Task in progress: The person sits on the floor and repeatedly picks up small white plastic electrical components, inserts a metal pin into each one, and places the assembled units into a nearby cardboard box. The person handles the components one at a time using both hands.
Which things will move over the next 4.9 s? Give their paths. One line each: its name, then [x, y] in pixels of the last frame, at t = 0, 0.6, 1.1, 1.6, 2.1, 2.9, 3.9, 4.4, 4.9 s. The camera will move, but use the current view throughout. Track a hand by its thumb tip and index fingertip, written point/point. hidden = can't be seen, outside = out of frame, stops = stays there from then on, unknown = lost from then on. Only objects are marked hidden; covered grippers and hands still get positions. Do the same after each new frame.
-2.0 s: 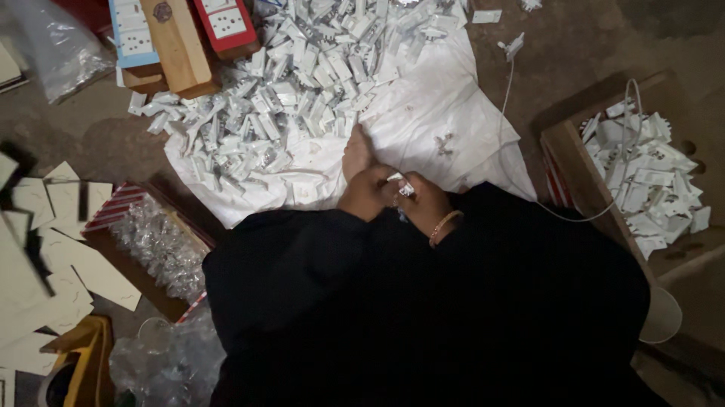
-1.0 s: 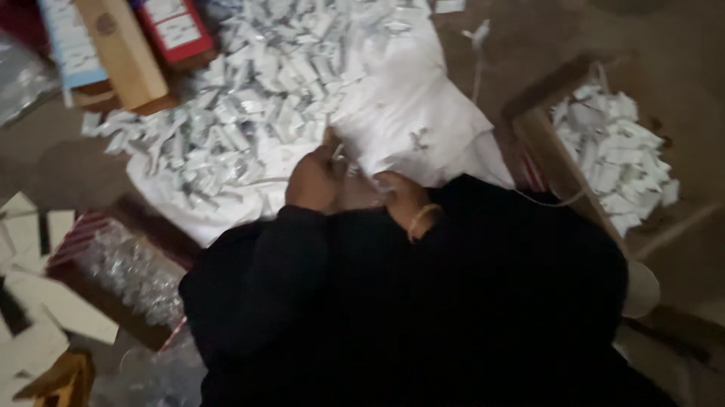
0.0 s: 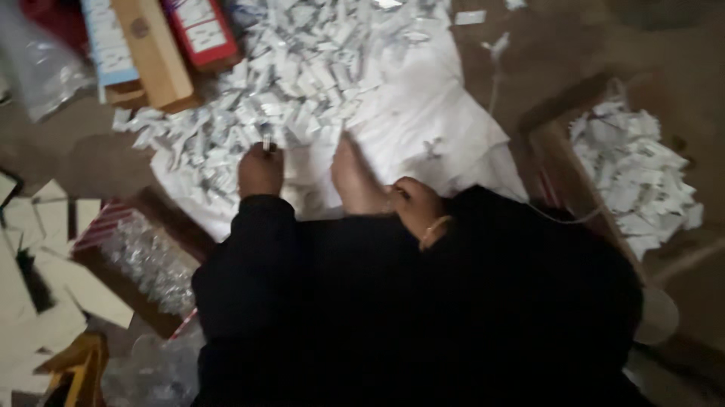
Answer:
white plastic switch: hidden hidden [351, 176] [403, 177] [385, 203] [403, 185] [421, 182] [417, 189] [417, 189]
small thin screwdriver: hidden hidden hidden hidden [375, 171] [383, 185] [398, 188] [395, 187] [401, 197]
left hand: [280, 149]/[274, 148] [265, 158]/[261, 161] [337, 163]/[342, 161] [400, 183]/[396, 184] [388, 179]/[390, 175] [391, 191]/[388, 189] [402, 199]/[395, 191] [414, 211]/[386, 187] [419, 210]/[399, 209]
right hand: [390, 188]/[391, 189] [389, 191]/[390, 189] [390, 183]/[387, 173] [408, 174]/[408, 159] [390, 195]/[388, 186] [399, 182]/[402, 167] [426, 159]/[410, 164] [414, 169]/[405, 173] [413, 170]/[408, 176]

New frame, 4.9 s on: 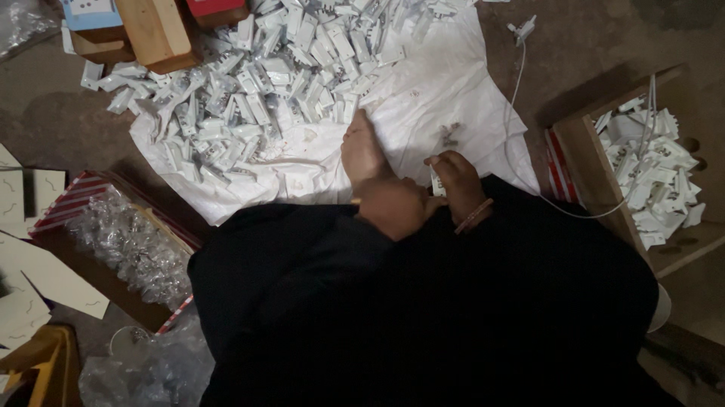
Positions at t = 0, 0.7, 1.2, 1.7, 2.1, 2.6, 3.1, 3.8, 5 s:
white plastic switch: [437, 181] [437, 182] [432, 183] [432, 179] [434, 184] [430, 183] [425, 181] [402, 188] [394, 177]
left hand: [445, 205]/[419, 201] [445, 203]/[419, 198] [442, 201]/[416, 201] [435, 195]/[415, 188] [426, 191]/[432, 157] [422, 185]/[418, 165] [426, 187]/[423, 173] [396, 203]/[402, 187] [386, 174]/[381, 175]
right hand: [436, 160]/[427, 166] [445, 162]/[438, 170] [445, 157]/[432, 171] [444, 156]/[434, 164] [424, 172]/[410, 170] [401, 193]/[407, 187] [405, 189]/[399, 170] [386, 199]/[375, 185] [392, 177]/[380, 166]

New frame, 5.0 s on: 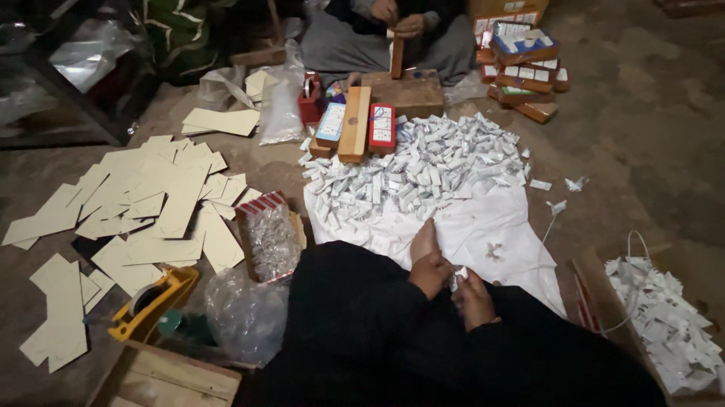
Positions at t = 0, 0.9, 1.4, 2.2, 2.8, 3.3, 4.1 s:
white plastic switch: [459, 277] [474, 280] [483, 272] [462, 283] [459, 283] [457, 287] hidden
small thin screwdriver: hidden hidden [454, 284] hidden hidden hidden [489, 246]
left hand: [453, 268]/[450, 271] [459, 282]/[460, 277] [461, 291]/[463, 284] [460, 291]/[460, 280] [456, 294]/[457, 281] [455, 295]/[456, 283] [493, 252]/[485, 250]
right hand: [458, 277]/[451, 271] [486, 268]/[470, 272] [466, 273]/[469, 270] [444, 293]/[457, 269] [449, 296]/[457, 271] [455, 304]/[450, 281] [435, 299]/[432, 292]

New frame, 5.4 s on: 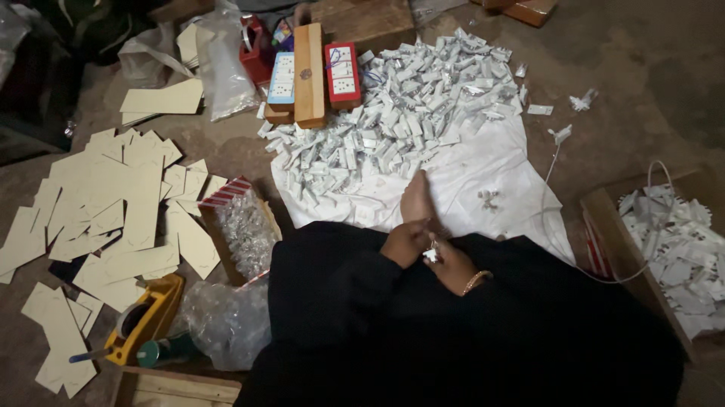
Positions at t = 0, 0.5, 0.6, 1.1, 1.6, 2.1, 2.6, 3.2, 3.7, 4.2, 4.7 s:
white plastic switch: [431, 254] [432, 246] [435, 243] [374, 207] [390, 218] [383, 210] [375, 203] [611, 261] outside stops
small thin screwdriver: [432, 240] [420, 223] [421, 221] [402, 211] [384, 202] [385, 205] [359, 188] hidden hidden hidden hidden
left hand: [432, 235]/[429, 227] [427, 231]/[421, 229] [427, 225]/[421, 226] [379, 189]/[382, 193] [387, 205]/[381, 210] [385, 211]/[382, 211] [367, 195]/[365, 198] [614, 247]/[619, 233] [575, 381]/[597, 381] outside [453, 201]/[451, 197]
right hand: [425, 261]/[429, 242] [430, 251]/[436, 235] [431, 251]/[439, 232] [428, 258]/[443, 260] [442, 255]/[439, 239] [451, 241]/[451, 261] [437, 252]/[443, 266] [445, 258]/[448, 271] [431, 255]/[430, 264] [431, 263]/[427, 266] [438, 262]/[434, 263]

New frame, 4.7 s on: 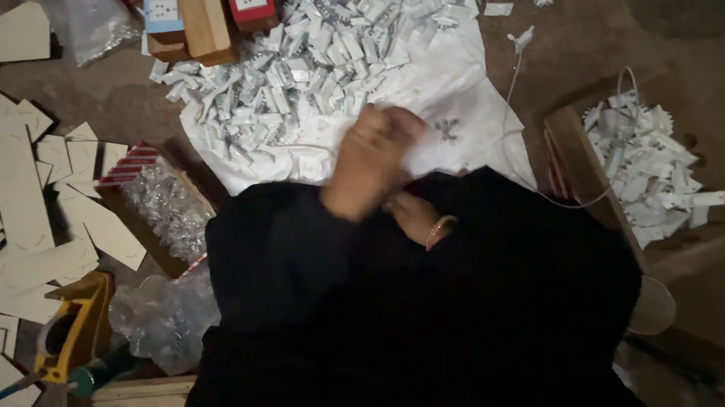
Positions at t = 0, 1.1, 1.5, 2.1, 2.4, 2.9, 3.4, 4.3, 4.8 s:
white plastic switch: hidden hidden [416, 181] [420, 178] [434, 173] [433, 177] [431, 177] [431, 181] [424, 178]
small thin screwdriver: hidden [310, 102] [335, 116] [375, 140] [403, 156] [409, 162] [408, 165] [411, 177] [403, 178]
left hand: [405, 145]/[403, 140] [303, 105]/[301, 100] [403, 180]/[410, 169] [407, 174]/[406, 160] [396, 166]/[398, 166] [419, 187]/[401, 165] [424, 194]/[397, 170] [424, 198]/[411, 194] [421, 186]/[408, 181]
right hand: [392, 203]/[387, 203] [404, 186]/[395, 184] [427, 165]/[413, 167] [426, 166]/[417, 164] [442, 159]/[428, 154] [437, 160]/[426, 159] [435, 160]/[424, 163] stops

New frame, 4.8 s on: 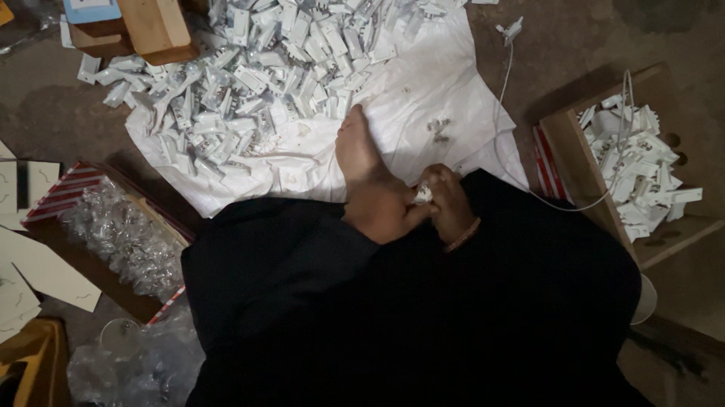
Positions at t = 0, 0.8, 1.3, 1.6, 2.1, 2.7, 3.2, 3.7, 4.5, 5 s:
white plastic switch: [424, 194] [420, 202] [417, 206] [419, 204] [419, 194] [423, 177] [430, 174] [420, 176] [380, 192] [374, 195]
small thin screwdriver: [410, 202] [419, 189] hidden hidden hidden [388, 180] [400, 172] [401, 156] [402, 132] [358, 171]
left hand: [433, 212]/[415, 204] [412, 196]/[415, 168] [421, 194]/[425, 182] [420, 194]/[432, 186] [418, 204]/[421, 189] [400, 182]/[398, 181] [404, 191]/[401, 180] [399, 184]/[399, 181] [410, 147]/[410, 139] [376, 187]/[369, 186]
right hand: [434, 174]/[422, 179] [405, 200]/[406, 180] [403, 211]/[402, 205] [403, 212]/[398, 212] [406, 210]/[398, 198] [421, 178]/[409, 181] [432, 169]/[416, 170] [414, 178]/[401, 176] [379, 208]/[372, 183] [368, 204]/[364, 192]

